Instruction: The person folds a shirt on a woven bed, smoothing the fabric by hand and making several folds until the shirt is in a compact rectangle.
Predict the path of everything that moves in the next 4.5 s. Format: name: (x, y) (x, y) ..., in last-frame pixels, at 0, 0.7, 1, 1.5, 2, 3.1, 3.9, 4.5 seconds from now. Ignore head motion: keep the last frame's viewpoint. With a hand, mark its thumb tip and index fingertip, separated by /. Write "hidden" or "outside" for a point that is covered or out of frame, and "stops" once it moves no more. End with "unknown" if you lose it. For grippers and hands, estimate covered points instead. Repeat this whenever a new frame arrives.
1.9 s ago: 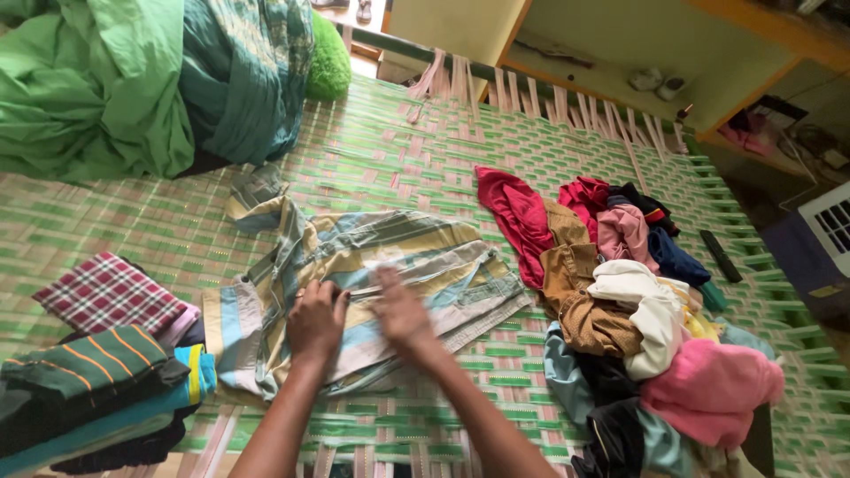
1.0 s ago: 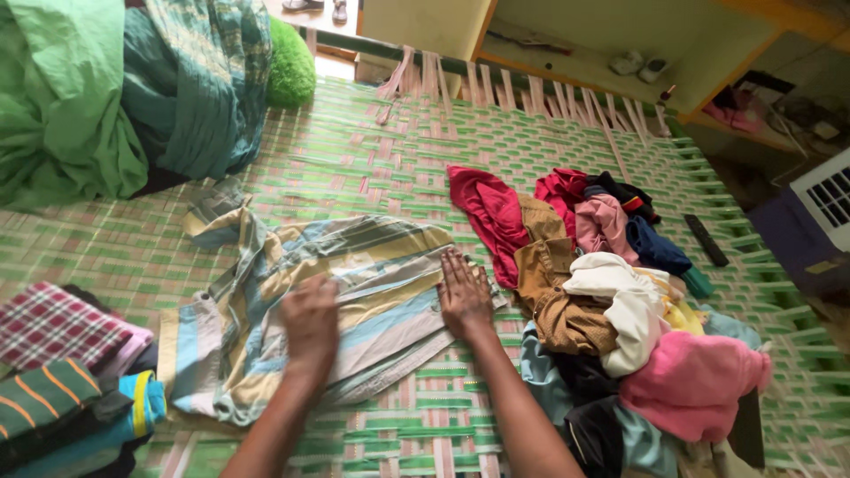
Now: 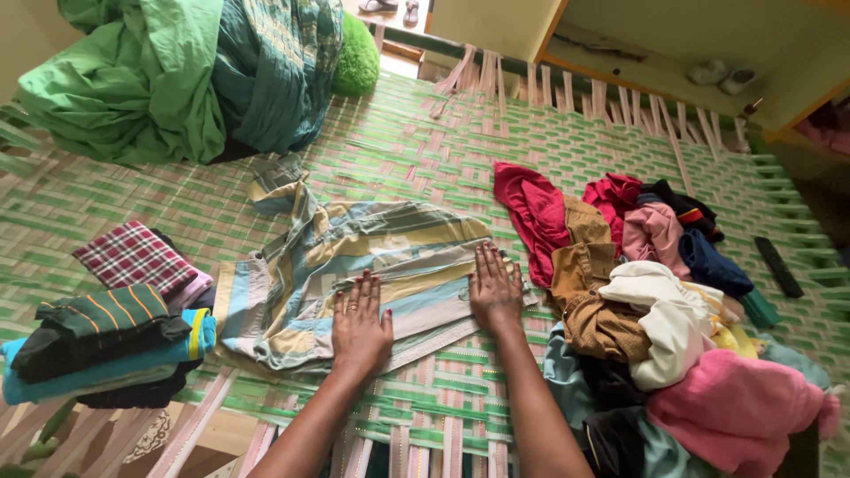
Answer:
left hand: (388, 311)/(374, 275) (358, 325)/(347, 286) (355, 329)/(348, 291) (358, 325)/(347, 287) (376, 317)/(361, 280) (382, 295)/(366, 263) (336, 281)/(332, 279) (292, 248)/(293, 239)
right hand: (473, 274)/(482, 246) (413, 287)/(419, 255) (356, 317)/(359, 285) (421, 286)/(425, 257) (463, 267)/(478, 240) (472, 270)/(480, 242) (493, 283)/(501, 254) (441, 238)/(435, 221)

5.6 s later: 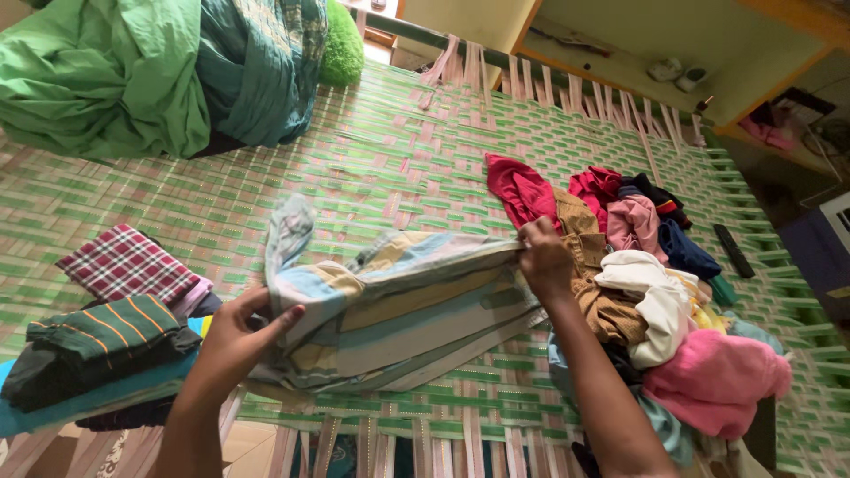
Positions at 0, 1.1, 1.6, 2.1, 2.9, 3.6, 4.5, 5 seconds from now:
blue, yellow and grey striped shirt: (398, 303) (410, 329) (397, 318) (400, 321) (391, 331) (390, 335) (401, 349) (389, 354)
left hand: (300, 317)/(299, 310) (306, 380)/(271, 382) (420, 352)/(418, 346) (413, 387)/(409, 366) (410, 336)/(406, 303) (404, 355)/(398, 305) (337, 294)/(317, 284) (347, 304)/(355, 280)
right hand: (518, 249)/(518, 240) (565, 317)/(552, 301) (490, 275)/(496, 270) (551, 265)/(559, 265) (417, 331)/(420, 305) (479, 305)/(485, 274) (404, 337)/(419, 295) (397, 330)/(389, 307)

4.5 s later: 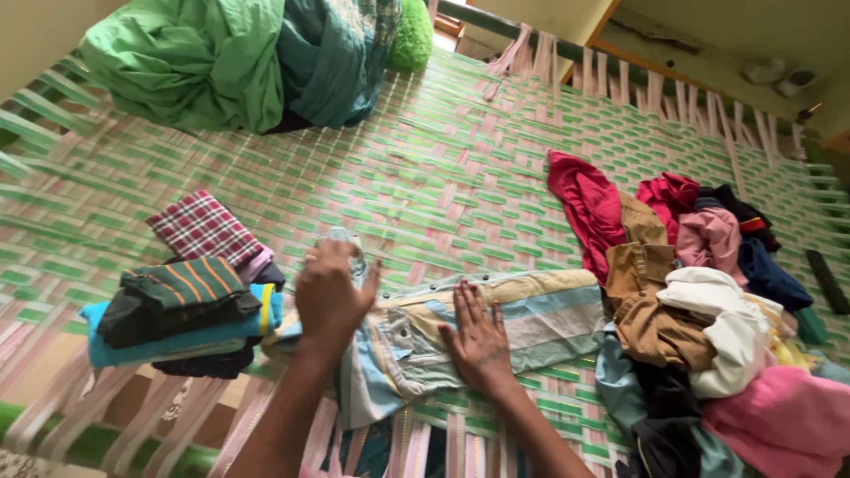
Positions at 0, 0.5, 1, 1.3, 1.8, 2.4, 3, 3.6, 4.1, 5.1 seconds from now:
blue, yellow and grey striped shirt: (438, 335) (427, 337) (443, 324) (441, 317) (445, 316) (430, 322) (434, 319) (441, 323) (431, 324) (431, 324)
left hand: (381, 274)/(364, 262) (391, 283)/(401, 261) (418, 366)/(422, 318) (404, 339)/(401, 333) (398, 316)/(399, 316) (386, 329)/(377, 310) (385, 327)/(363, 321) (418, 317)/(405, 294) (523, 328)/(529, 292) (426, 351)/(407, 289)
right hand: (442, 324)/(460, 285) (437, 315)/(429, 292) (531, 283)/(543, 276) (574, 284)/(594, 279) (586, 298)/(605, 284) (466, 317)/(467, 308) (489, 338)/(497, 302) (528, 324)/(545, 288) (538, 325)/(541, 291) (474, 323)/(474, 290)

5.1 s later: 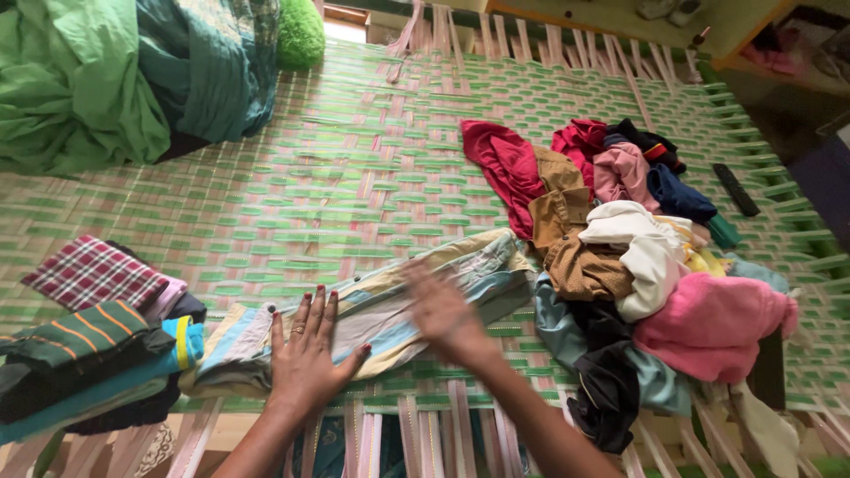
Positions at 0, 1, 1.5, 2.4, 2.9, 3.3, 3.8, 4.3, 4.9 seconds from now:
left hand: (366, 348)/(330, 292) (362, 342)/(328, 288) (361, 343)/(322, 288) (387, 323)/(347, 274) (476, 282)/(451, 247) (425, 307)/(400, 268) (334, 331)/(306, 291) (348, 327)/(316, 284) (373, 325)/(364, 284)
right hand: (411, 308)/(407, 275) (451, 264)/(463, 234) (403, 285)/(412, 243) (459, 264)/(463, 230) (466, 265)/(467, 234) (468, 264)/(469, 231) (468, 264)/(468, 231) (440, 281)/(443, 246) (410, 294)/(405, 262)

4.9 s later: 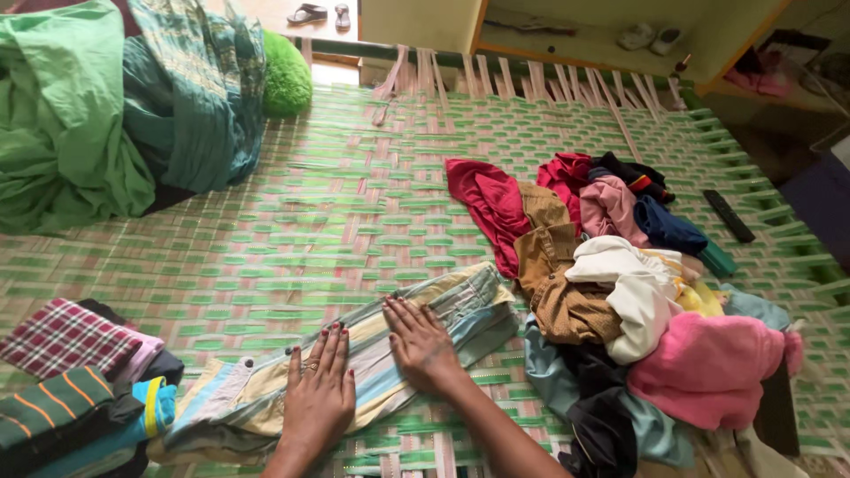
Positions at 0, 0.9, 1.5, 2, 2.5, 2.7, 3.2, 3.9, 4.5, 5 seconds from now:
left hand: (349, 371)/(340, 329) (349, 368)/(338, 327) (348, 367)/(336, 324) (346, 369)/(334, 330) (335, 362)/(319, 321) (313, 361)/(294, 322) (443, 310)/(425, 276) (388, 353)/(371, 316) (280, 389)/(260, 350) (295, 387)/(280, 344)
right hand: (388, 337)/(385, 303) (459, 259)/(475, 248) (457, 273)/(457, 256) (332, 348)/(334, 315) (412, 309)/(413, 277) (449, 293)/(455, 260) (458, 295)/(462, 261) (460, 295)/(464, 262) (457, 296)/(462, 262) (303, 395)/(297, 349)

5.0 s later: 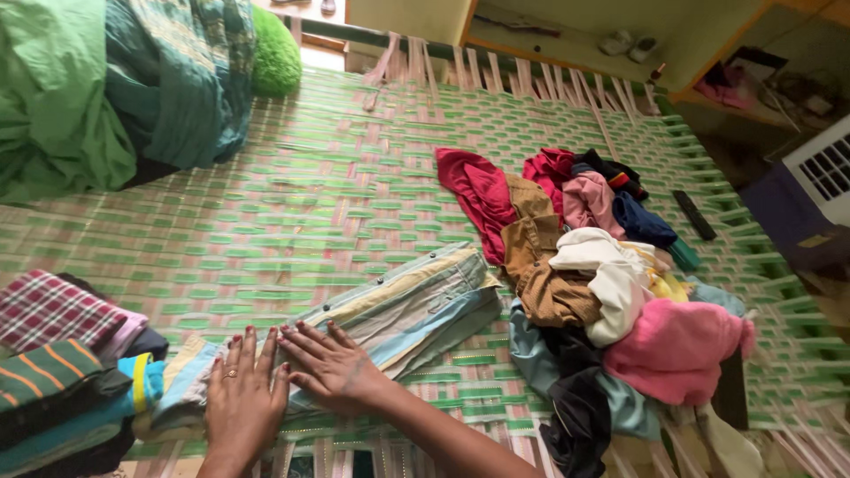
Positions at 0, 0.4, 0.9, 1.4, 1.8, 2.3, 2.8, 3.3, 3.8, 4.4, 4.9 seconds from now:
blue, yellow and grey striped shirt: (339, 343) (339, 343) (339, 343) (339, 343) (339, 343) (339, 343) (339, 343) (339, 343) (348, 337) (385, 323) (396, 318)
left hand: (283, 370)/(269, 328) (282, 370)/(267, 327) (290, 367)/(275, 326) (427, 296)/(422, 262) (412, 309)/(405, 276) (364, 339)/(355, 299) (329, 375)/(307, 320) (271, 436)/(275, 352) (194, 427)/(225, 367) (298, 336)/(315, 323) (278, 324)/(264, 296)
right hand: (293, 376)/(287, 332) (370, 319)/(367, 287) (419, 287)/(427, 256) (433, 288)/(434, 258) (433, 288)/(433, 256) (434, 287)/(434, 255) (436, 286)/(436, 254) (292, 410)/(290, 347) (280, 422)/(266, 374) (282, 407)/(307, 350) (337, 351)/(330, 335)

